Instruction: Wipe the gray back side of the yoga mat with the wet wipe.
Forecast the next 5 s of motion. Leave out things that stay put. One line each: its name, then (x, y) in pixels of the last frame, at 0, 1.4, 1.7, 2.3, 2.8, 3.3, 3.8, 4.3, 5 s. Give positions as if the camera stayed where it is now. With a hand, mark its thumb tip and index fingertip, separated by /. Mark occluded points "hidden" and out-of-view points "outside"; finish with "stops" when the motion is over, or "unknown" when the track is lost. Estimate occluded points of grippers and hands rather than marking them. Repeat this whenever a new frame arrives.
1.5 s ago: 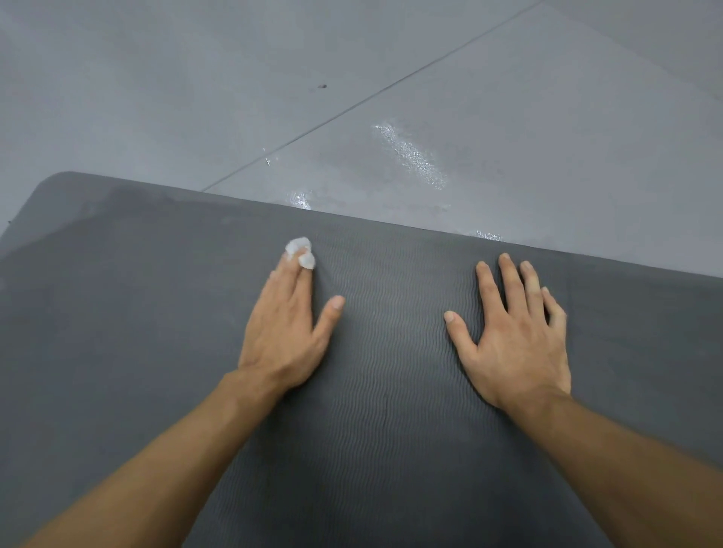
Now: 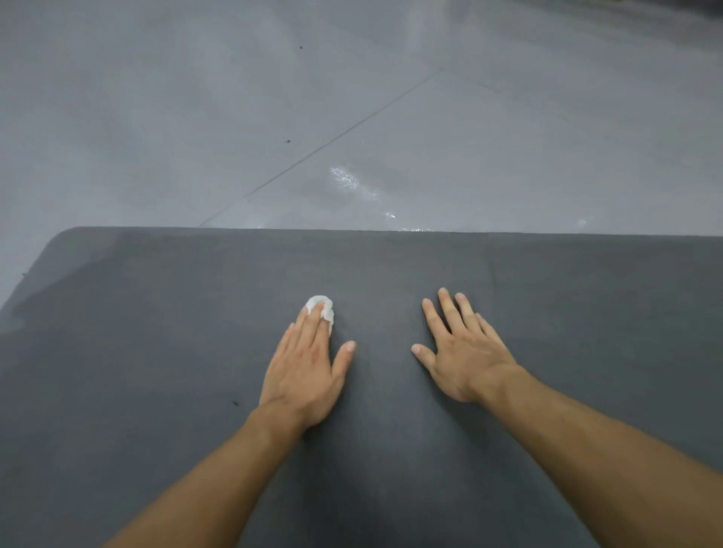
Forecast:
crumpled white wet wipe: (321, 307) (247, 376) (360, 404) (227, 396) (373, 417) (213, 398) (297, 432) (241, 421) (214, 454)
left hand: (347, 344)/(324, 301) (296, 407)/(256, 367) (400, 465)/(367, 389) (271, 429)/(230, 388) (395, 486)/(380, 410) (252, 425)/(215, 388) (315, 499)/(299, 428) (282, 479)/(246, 414) (235, 501)/(203, 444)
right hand: (415, 341)/(428, 296) (425, 402)/(437, 348) (424, 401)/(437, 347) (430, 409)/(442, 354) (431, 412)/(443, 356) (437, 420)/(441, 358) stops

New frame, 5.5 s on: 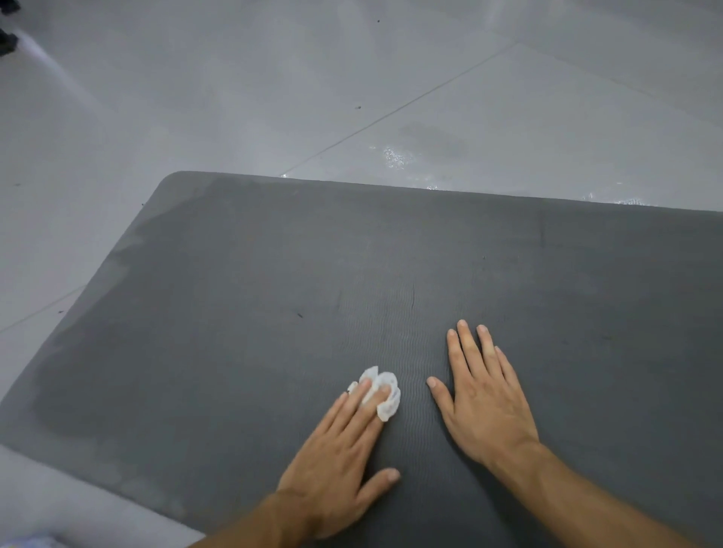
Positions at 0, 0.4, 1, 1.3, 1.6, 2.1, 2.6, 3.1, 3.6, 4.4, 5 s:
crumpled white wet wipe: (381, 390) (279, 359) (338, 422) (312, 408) (254, 394) (358, 475) (272, 437) (341, 522) (318, 515) (265, 381) (346, 389)
left hand: (399, 462)/(388, 388) (289, 404)/(272, 362) (349, 495)/(341, 424) (305, 465)/(306, 410) (271, 446)/(255, 394) outside/(354, 474) (290, 504)/(271, 435) outside/(330, 518) outside/(315, 512) (278, 435)/(265, 381) (340, 450)/(341, 391)
right hand: (436, 376)/(457, 335) (419, 398)/(433, 352) (416, 405)/(432, 356) (416, 405)/(432, 355) (416, 407)/(430, 356) (419, 437)/(424, 380) (421, 434)/(425, 377) (424, 434)/(426, 378) (417, 445)/(422, 386) (426, 432)/(433, 377) (444, 409)/(451, 357)

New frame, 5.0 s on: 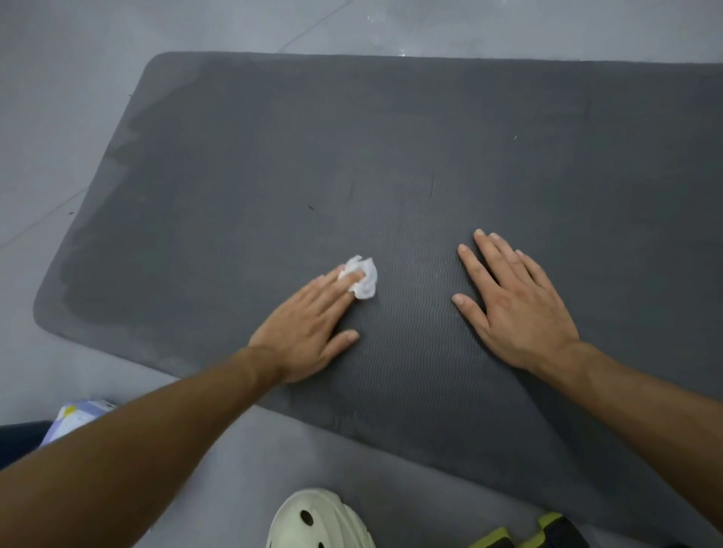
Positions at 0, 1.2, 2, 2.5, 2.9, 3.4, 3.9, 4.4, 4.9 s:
crumpled white wet wipe: (360, 276) (335, 207) (526, 279) (486, 281) (559, 241) (446, 352) (542, 208) (508, 262) (566, 225)
left hand: (356, 329)/(356, 279) (353, 231)/(325, 198) (536, 336)/(539, 311) (391, 244)/(388, 208) stops
right hand: (460, 291)/(470, 243) (502, 285)/(507, 239) (559, 291)/(556, 253) (448, 344)/(450, 292) (535, 278)/(547, 237) (439, 407)/(441, 341) (499, 242)/(535, 203) (493, 295)/(504, 250) (524, 268)/(551, 217)

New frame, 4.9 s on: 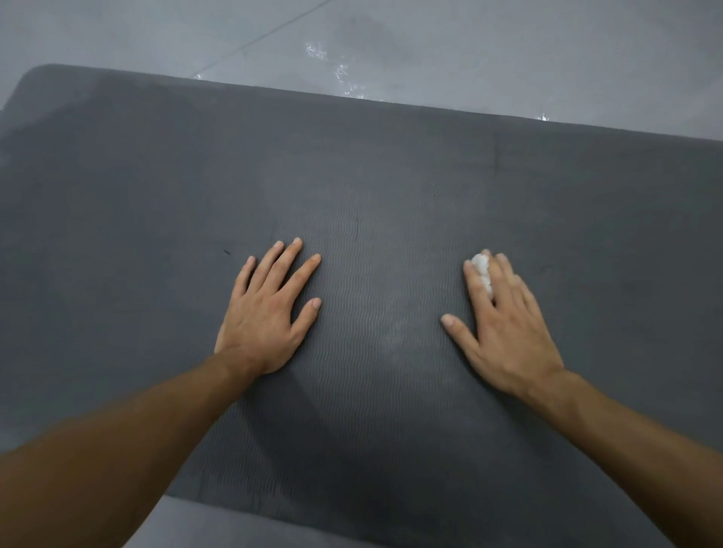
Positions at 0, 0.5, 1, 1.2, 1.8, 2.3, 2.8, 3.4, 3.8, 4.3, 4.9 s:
crumpled white wet wipe: (482, 272) (548, 256) (419, 373) (434, 417) (465, 372) (526, 257) (419, 255) (474, 200) (360, 302) (449, 196) (416, 255)
right hand: (447, 316)/(470, 263) (517, 287)/(547, 246) (414, 447)/(416, 367) (444, 489)/(427, 411) (449, 411)/(460, 343) (489, 295)/(495, 250) (395, 297)/(410, 242) (433, 227)/(460, 192) (346, 351)/(342, 289) (418, 218)/(440, 182) (399, 274)/(405, 233)

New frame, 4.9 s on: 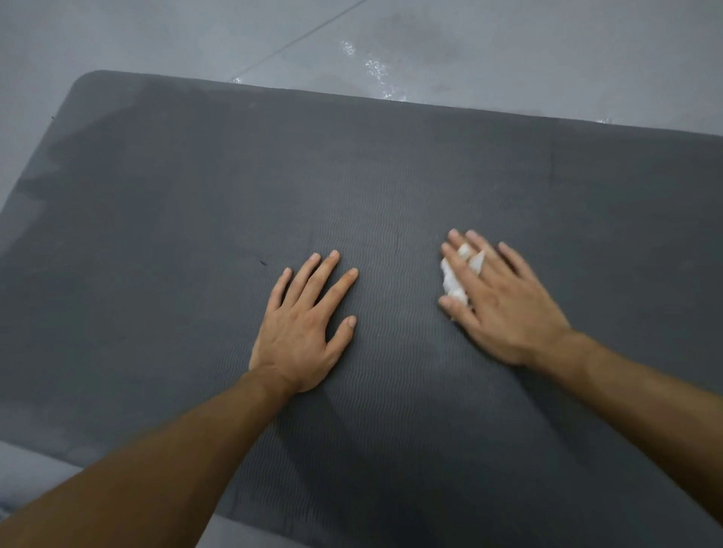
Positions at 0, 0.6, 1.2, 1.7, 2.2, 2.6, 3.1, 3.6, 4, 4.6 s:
crumpled white wet wipe: (461, 273) (471, 322) (597, 279) (469, 435) (603, 310) (480, 422) (616, 296) (463, 387) (576, 255) (447, 309)
right hand: (443, 294)/(449, 247) (454, 361)/(465, 294) (565, 307)/(601, 251) (458, 495)/(460, 403) (568, 331)/(598, 280) (474, 482)/(477, 391) (585, 315)/(619, 269) (439, 474)/(440, 395) (508, 305)/(531, 252) (422, 397)/(414, 324)

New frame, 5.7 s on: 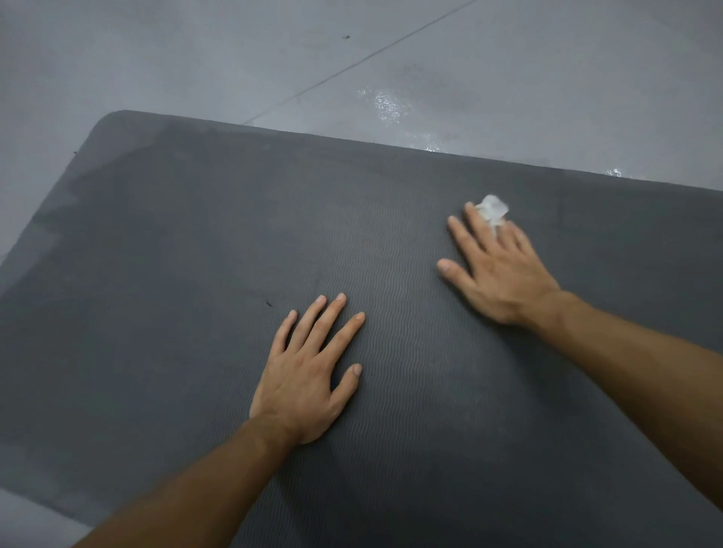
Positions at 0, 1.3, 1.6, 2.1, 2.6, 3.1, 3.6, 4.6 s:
crumpled white wet wipe: (491, 210) (595, 302) (527, 397) (671, 334) (558, 411) (575, 401) (602, 393) (719, 396)
left hand: (355, 361)/(356, 311) (363, 360)/(359, 310) (376, 358)/(373, 310) (398, 360)/(395, 313) (401, 361)/(398, 313) (405, 363)/(403, 318) (415, 366)/(412, 318) (438, 385)/(436, 332)
right hand: (443, 258)/(453, 219) (528, 360)/(560, 301) (492, 489)/(498, 402) (586, 383)/(621, 321) (515, 491)/(517, 415) (541, 456)/(555, 378) (550, 455)/(560, 386) (648, 450)/(673, 385)

